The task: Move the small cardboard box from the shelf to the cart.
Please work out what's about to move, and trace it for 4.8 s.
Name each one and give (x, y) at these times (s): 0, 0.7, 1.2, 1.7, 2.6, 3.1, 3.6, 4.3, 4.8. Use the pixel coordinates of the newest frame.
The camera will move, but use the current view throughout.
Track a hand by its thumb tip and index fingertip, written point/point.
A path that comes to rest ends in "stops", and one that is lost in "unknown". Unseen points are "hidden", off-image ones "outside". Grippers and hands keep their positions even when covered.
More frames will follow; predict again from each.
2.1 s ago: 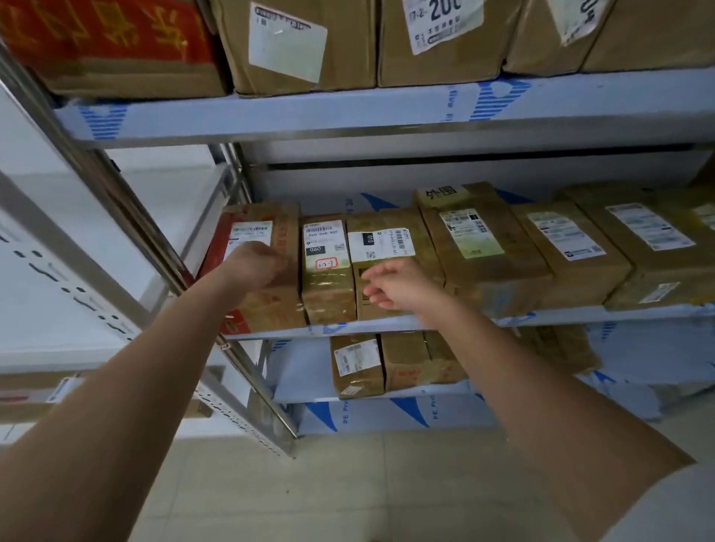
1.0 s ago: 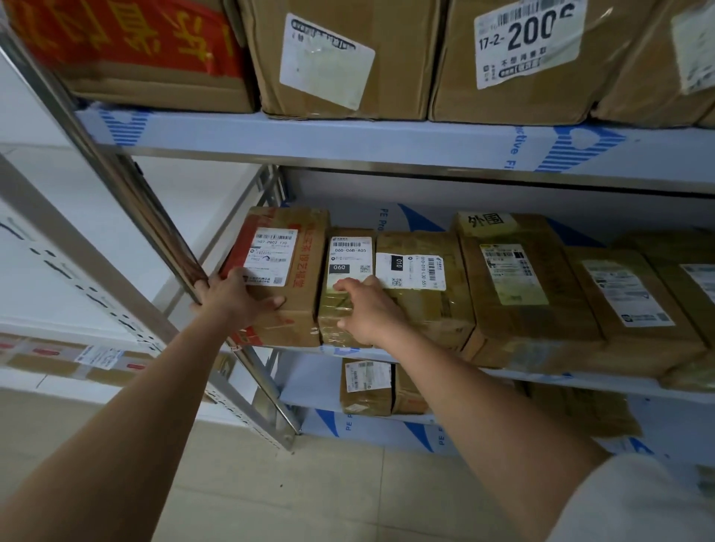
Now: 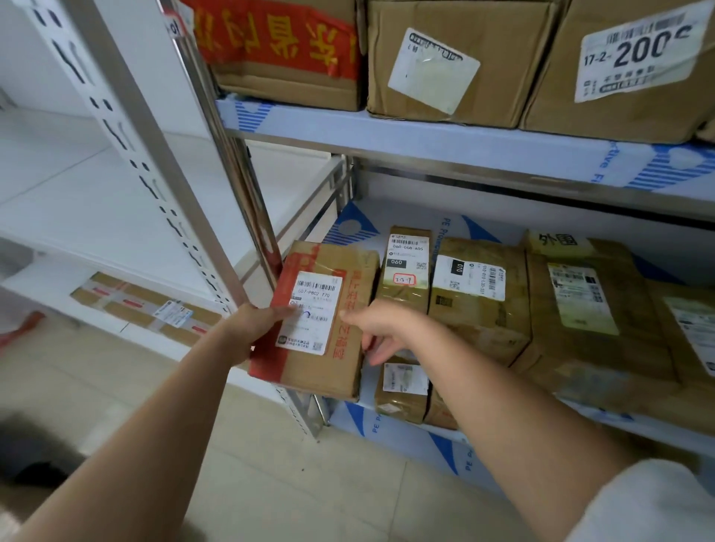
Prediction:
small cardboard box with red stripe: (318, 318) (238, 448) (19, 518) outside outside outside outside outside outside
left hand: (302, 308)/(284, 317) (195, 442)/(193, 439) outside outside outside outside outside outside outside
right hand: (341, 311)/(358, 331) (258, 457)/(290, 470) (10, 507)/(54, 471) outside outside outside outside outside outside

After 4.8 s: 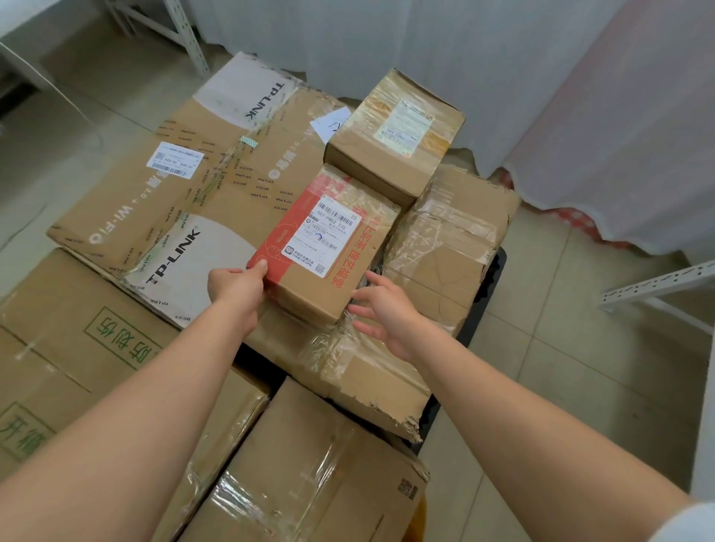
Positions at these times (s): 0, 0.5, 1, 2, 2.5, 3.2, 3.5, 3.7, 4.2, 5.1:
left hand: (265, 259)/(250, 269) (270, 315)/(271, 315) (121, 422)/(157, 413) unknown
right hand: (355, 299)/(364, 274) (377, 323)/(372, 318) outside/(332, 477) unknown

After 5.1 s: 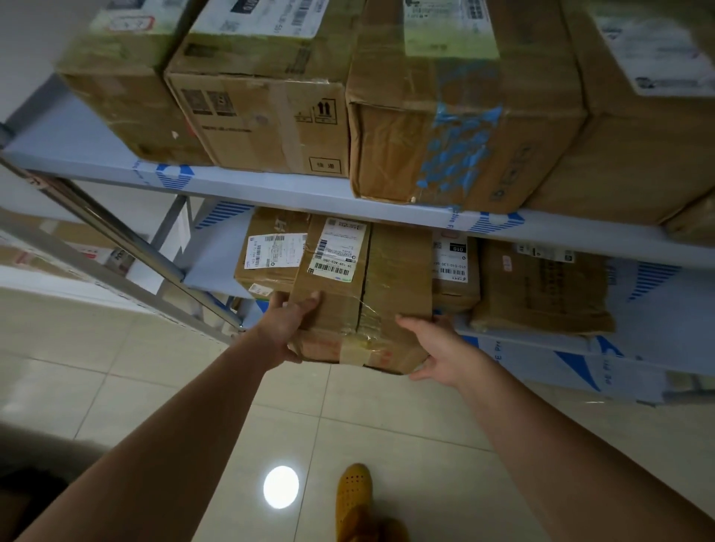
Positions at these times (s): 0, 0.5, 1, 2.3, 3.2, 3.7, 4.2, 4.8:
brown cardboard box with taped center seam: (363, 293) (352, 353) (277, 456) hidden hidden hidden hidden hidden
left hand: (320, 295)/(299, 294) (293, 373)/(275, 363) outside unknown
right hand: (390, 317)/(416, 319) (387, 406)/(411, 391) outside unknown

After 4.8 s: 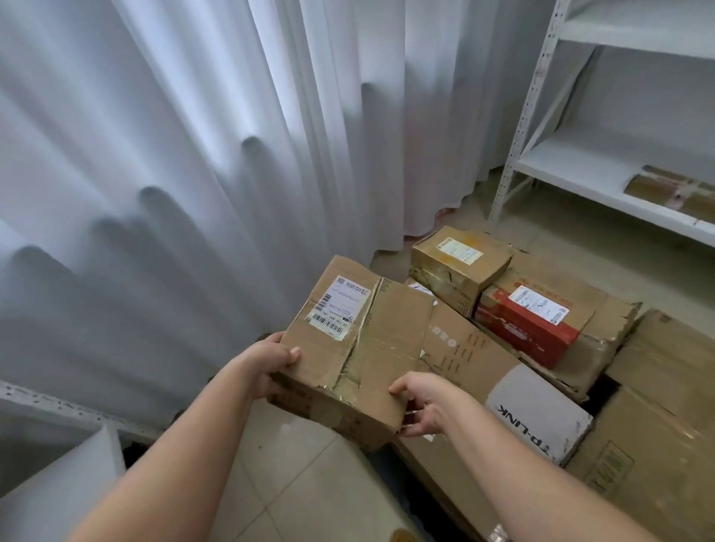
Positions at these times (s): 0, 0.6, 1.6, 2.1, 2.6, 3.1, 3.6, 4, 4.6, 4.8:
brown cardboard box with taped center seam: (355, 346) (398, 308) (399, 321) (420, 304) stops
left hand: (297, 351)/(302, 337) (352, 297)/(355, 290) (364, 273)/(338, 269) (371, 285)/(360, 280) (368, 291)/(369, 288) (373, 292)/(367, 280) (371, 298)/(375, 301) (372, 320)/(376, 323) (428, 531)/(429, 521) outside
right hand: (388, 395)/(392, 399) (410, 341)/(411, 343) (425, 331)/(441, 350) (453, 315)/(467, 322) (459, 323)/(476, 326) (460, 331)/(472, 334) (485, 320)/(482, 320) (509, 342)/(501, 339) outside outside

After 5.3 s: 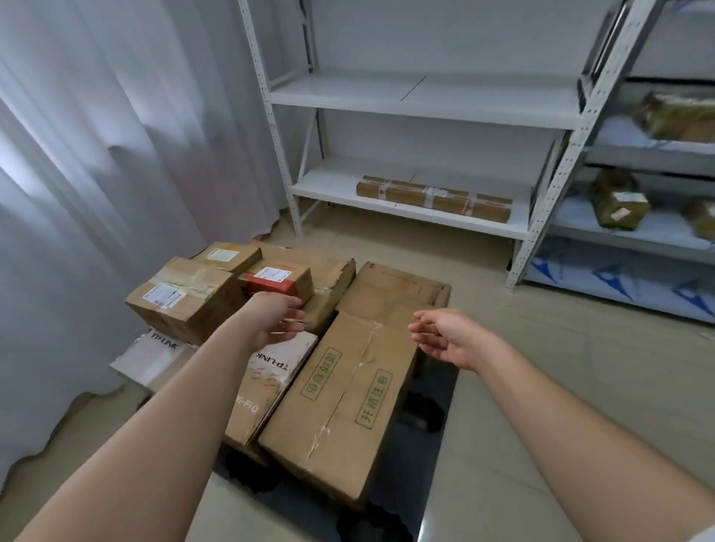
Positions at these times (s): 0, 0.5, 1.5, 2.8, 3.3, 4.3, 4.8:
left hand: (295, 303)/(300, 304) (651, 255)/(647, 262) outside outside outside outside outside
right hand: (420, 320)/(413, 318) outside outside outside outside outside outside

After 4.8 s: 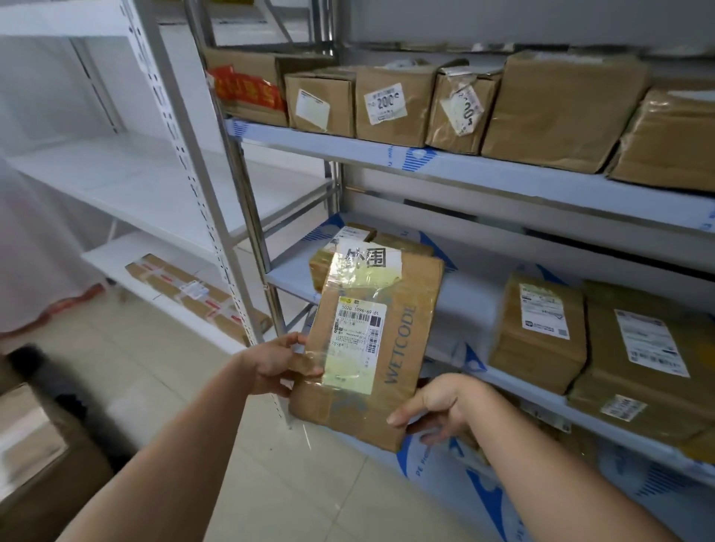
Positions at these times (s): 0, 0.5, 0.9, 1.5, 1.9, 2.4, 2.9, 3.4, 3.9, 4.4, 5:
WETCODE cardboard box with yellow labels: (369, 341) (165, 327) (61, 311) (24, 279) outside outside outside outside outside stops
left hand: (321, 381)/(317, 353) (113, 338)/(131, 343) (14, 341)/(33, 345) outside outside outside outside outside outside outside outside
right hand: (392, 432)/(388, 416) (165, 388)/(192, 383) (71, 315)/(97, 326) (34, 252)/(65, 278) outside/(25, 277) outside outside outside outside outside outside

